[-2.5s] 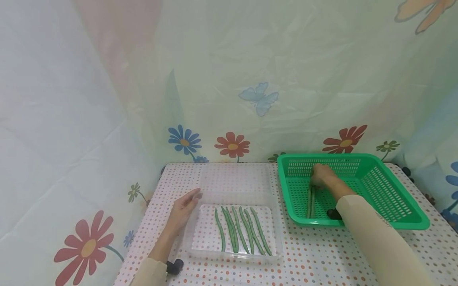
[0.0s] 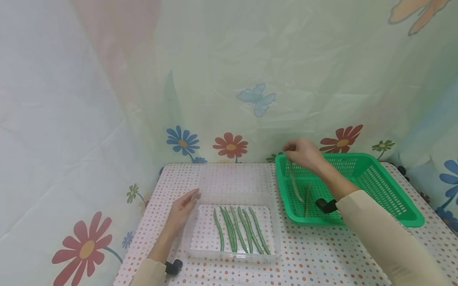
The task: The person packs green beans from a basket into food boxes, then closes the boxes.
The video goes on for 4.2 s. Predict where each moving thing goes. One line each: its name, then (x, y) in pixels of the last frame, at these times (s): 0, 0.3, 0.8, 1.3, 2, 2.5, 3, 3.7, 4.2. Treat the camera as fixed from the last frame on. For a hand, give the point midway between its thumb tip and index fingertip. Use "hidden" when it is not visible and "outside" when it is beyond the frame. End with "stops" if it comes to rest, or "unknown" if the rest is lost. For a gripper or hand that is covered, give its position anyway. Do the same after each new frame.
green bean: (293, 183) (278, 183) (261, 202) (259, 222) (266, 229) stops
right hand: (294, 151) (280, 155) (262, 173) (261, 193) (266, 205) (262, 212) (264, 211) (267, 212) (267, 220)

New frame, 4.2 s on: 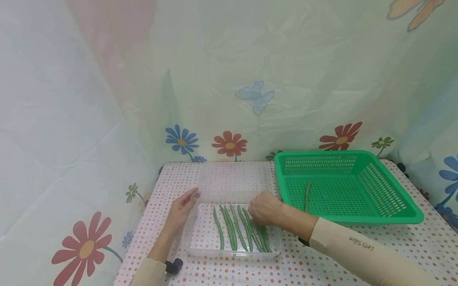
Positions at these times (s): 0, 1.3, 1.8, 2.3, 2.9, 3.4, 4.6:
green bean: (307, 198) (307, 198) (307, 198) (307, 198) (305, 198) (308, 198) (296, 178)
right hand: (267, 219) (283, 161) (302, 171) (310, 173) (313, 179) (314, 181) (292, 147)

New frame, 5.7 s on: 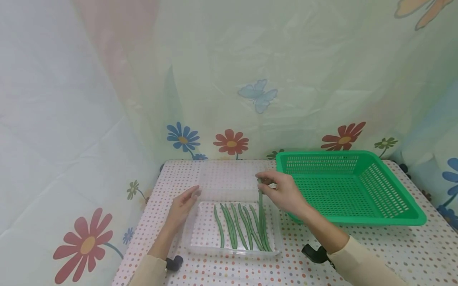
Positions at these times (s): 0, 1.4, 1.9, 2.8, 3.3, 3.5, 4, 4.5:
green bean: (261, 210) (255, 226) (254, 227) hidden hidden hidden hidden hidden
left hand: (207, 192) (207, 191) (207, 191) (207, 183) (199, 173) (201, 176) (204, 178) (206, 181)
right hand: (267, 182) (262, 202) (261, 207) (262, 182) (265, 180) (262, 179) (260, 169) (262, 179)

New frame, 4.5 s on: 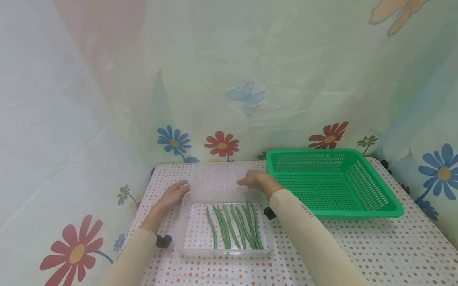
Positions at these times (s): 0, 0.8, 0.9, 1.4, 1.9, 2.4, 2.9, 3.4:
translucent plastic box lid: (224, 179) (217, 170) (215, 167) (206, 158) (212, 156) (219, 175) (221, 196) (223, 214)
left hand: (198, 183) (195, 178) (193, 175) (178, 162) (178, 157) (184, 160) (193, 174) (198, 188)
right hand: (253, 179) (250, 167) (248, 166) (248, 147) (257, 132) (261, 142) (264, 169) (268, 184)

